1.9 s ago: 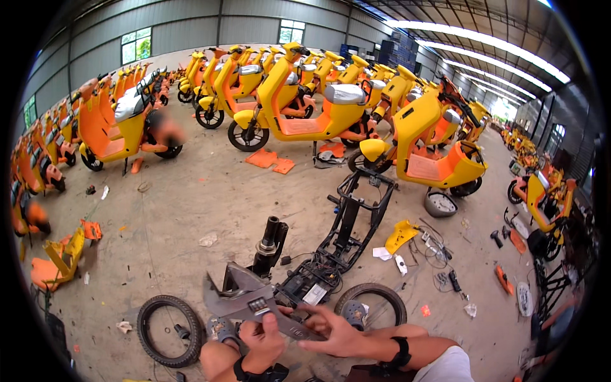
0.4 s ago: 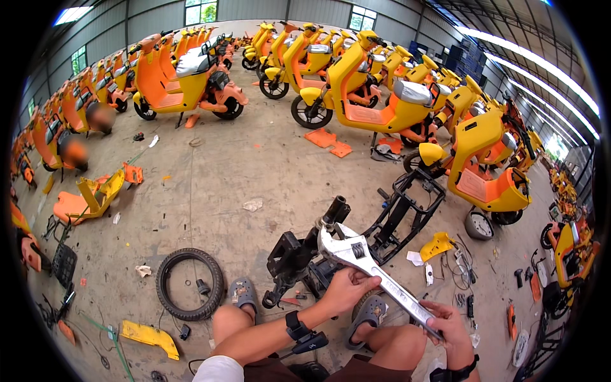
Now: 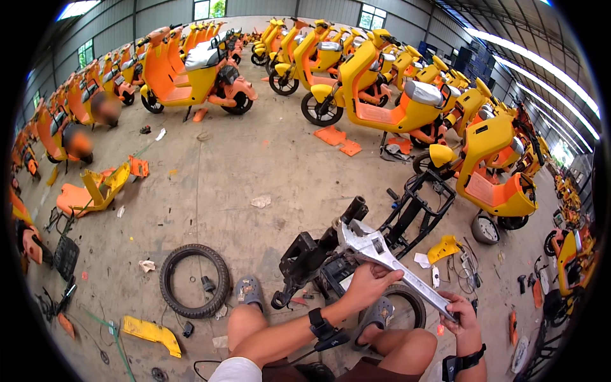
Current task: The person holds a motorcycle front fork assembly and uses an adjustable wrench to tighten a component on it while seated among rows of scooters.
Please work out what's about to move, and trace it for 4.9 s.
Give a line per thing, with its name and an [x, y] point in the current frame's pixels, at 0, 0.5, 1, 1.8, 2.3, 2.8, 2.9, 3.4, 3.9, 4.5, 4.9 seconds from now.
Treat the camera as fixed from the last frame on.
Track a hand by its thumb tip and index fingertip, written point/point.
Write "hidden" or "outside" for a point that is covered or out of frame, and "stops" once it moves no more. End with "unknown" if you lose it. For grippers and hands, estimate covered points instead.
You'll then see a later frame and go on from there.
large silver adjustable wrench: [395, 267] [400, 264] [390, 263] [371, 279] [373, 275] [379, 265] [369, 273] [346, 295] [377, 308] [379, 282] [388, 267]
left hand: [398, 273]/[400, 267] [404, 268]/[404, 264] [395, 264]/[393, 260] [374, 282]/[373, 274] [268, 222]/[279, 219] [292, 235]/[289, 252] [290, 235]/[287, 252] [295, 228]/[293, 244] [290, 232]/[287, 247] [295, 232]/[295, 245] [293, 232]/[294, 245]
right hand: [450, 305]/[438, 293] [465, 293]/[453, 288] [456, 298]/[446, 292] [395, 339]/[397, 319] [394, 334]/[396, 308] [404, 321]/[408, 295] [378, 336]/[386, 308] [323, 350]/[341, 312] [357, 373]/[363, 332] [385, 324]/[395, 305] [398, 309]/[405, 290]

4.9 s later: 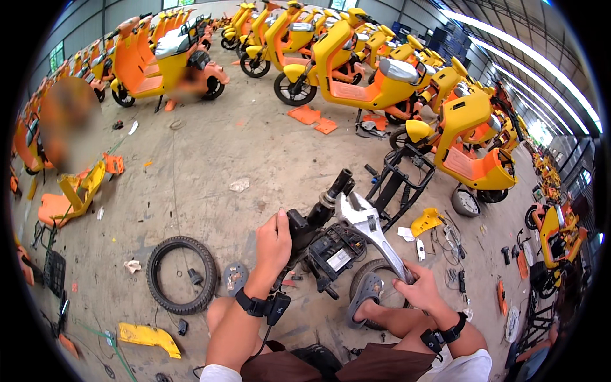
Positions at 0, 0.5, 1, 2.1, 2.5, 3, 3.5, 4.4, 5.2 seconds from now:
large silver adjustable wrench: [380, 242] [378, 231] [368, 266] [372, 240] [373, 226] [373, 269] [373, 275] [443, 229] [413, 230]
left hand: [282, 212]/[283, 226] [280, 212]/[281, 229] [281, 211]/[281, 228] [274, 212]/[276, 228] [277, 213]/[280, 227] [280, 209]/[285, 220] [288, 239]/[277, 225] [413, 332]/[412, 317] [348, 273]/[353, 265]
right hand: [394, 283]/[399, 264] [411, 265]/[407, 246] [371, 313]/[372, 278] [380, 260]/[386, 251] [393, 246]/[395, 234] [377, 288]/[381, 279] [373, 292]/[372, 284] [447, 210]/[451, 203] [395, 231]/[396, 222]

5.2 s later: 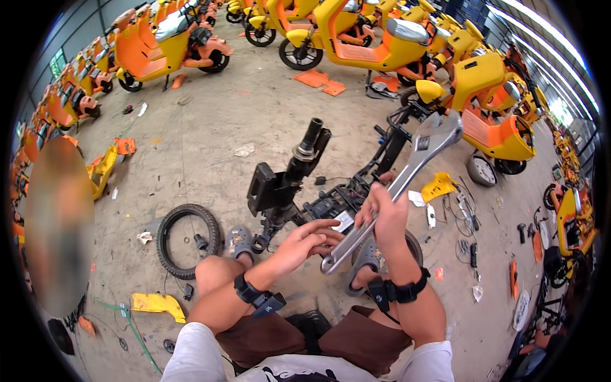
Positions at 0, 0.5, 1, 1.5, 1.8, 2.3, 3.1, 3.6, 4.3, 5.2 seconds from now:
large silver adjustable wrench: [398, 186] [323, 207] [312, 234] [304, 246] [319, 246] [355, 236] [287, 240] [347, 236] [294, 245] [361, 219]
left hand: [325, 231]/[337, 223] [328, 286]/[327, 279] [286, 307]/[272, 286] [325, 308]/[318, 284] [344, 297]/[337, 275] [398, 289]/[386, 257] [292, 311]/[298, 288] [385, 307]/[379, 272] [299, 320]/[309, 277] [403, 282]/[408, 261]
right hand: [375, 185]/[379, 176] [319, 213]/[314, 200] [314, 232]/[281, 219] [294, 213]/[281, 204] [304, 206]/[302, 205] [327, 189]/[307, 188] [288, 196]/[278, 206] [330, 190]/[321, 208] [296, 197]/[285, 214] [334, 203]/[348, 212]

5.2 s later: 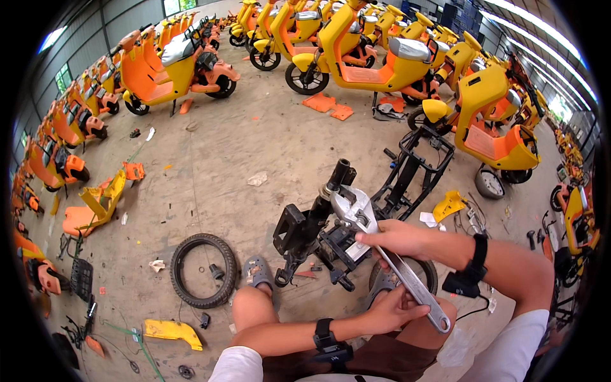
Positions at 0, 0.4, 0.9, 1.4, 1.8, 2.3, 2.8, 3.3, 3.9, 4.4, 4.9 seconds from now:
large silver adjustable wrench: [387, 252] [399, 245] [389, 260] [327, 288] [375, 281] [404, 242] [407, 242] [391, 252] [319, 278] [367, 264] [365, 252]
left hand: [427, 307]/[430, 288] [330, 251]/[326, 250] [300, 215]/[293, 208] [299, 212]/[291, 204] [310, 218]/[295, 205] [312, 215]/[296, 205] [310, 216]/[295, 205] [314, 217]/[298, 206] [313, 226]/[298, 204] [357, 278]/[350, 274] [356, 287]/[346, 279]
right hand: [362, 239]/[374, 246] [371, 240]/[384, 220] [354, 245]/[374, 238] [312, 250]/[321, 246] [362, 271]/[382, 229] [375, 236]/[387, 199] [369, 234]/[379, 210] [363, 233]/[373, 222] [310, 244]/[318, 238] [357, 250]/[379, 214] [361, 256]/[352, 238]

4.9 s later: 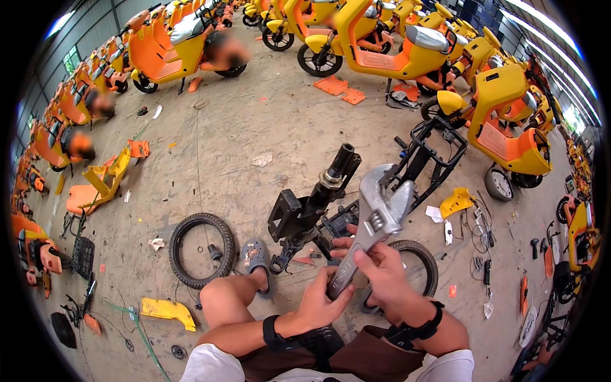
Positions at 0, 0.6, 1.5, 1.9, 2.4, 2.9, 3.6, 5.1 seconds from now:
large silver adjustable wrench: [361, 246] [366, 253] [366, 274] [378, 263] [363, 271] [317, 272] [303, 272] [258, 302]
left hand: [349, 283]/[339, 273] [353, 295]/[345, 281] [393, 295]/[384, 279] [405, 287]/[397, 266] [385, 296]/[380, 276] [324, 299]/[331, 285] [292, 350]/[300, 295] [269, 377]/[253, 325]
right hand: [356, 252]/[348, 230] [358, 244]/[347, 233] [352, 224]/[338, 242] [360, 217]/[351, 239] [352, 213]/[338, 242] [325, 214]/[307, 240] [309, 211]/[291, 236] [250, 251]/[244, 280]

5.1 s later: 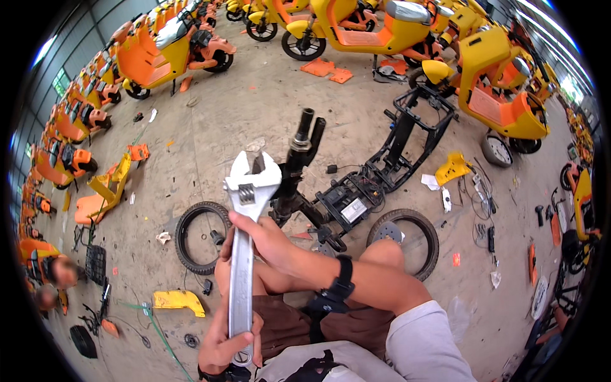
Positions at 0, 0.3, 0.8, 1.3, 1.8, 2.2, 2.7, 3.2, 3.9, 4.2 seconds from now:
large silver adjustable wrench: [243, 260] [289, 241] [333, 239] [340, 233] [317, 237] [254, 216] [337, 238] [333, 230] [279, 226] [385, 222]
left hand: [254, 336]/[240, 284] [294, 314]/[287, 275] [270, 198]/[245, 175] [285, 165]/[267, 156] [282, 170]/[266, 158] [277, 174]/[261, 157] [283, 169]/[266, 157] [286, 169]/[268, 156] [271, 172]/[258, 157] [276, 159]/[262, 151]
right hand: [233, 212]/[230, 241] [270, 225]/[278, 223] [314, 207]/[315, 207] [320, 192]/[314, 198] [303, 187]/[295, 195] [265, 175]/[255, 187] [324, 193]/[311, 209] [319, 186]/[310, 202] [280, 191]/[267, 205] [422, 174]/[388, 176]

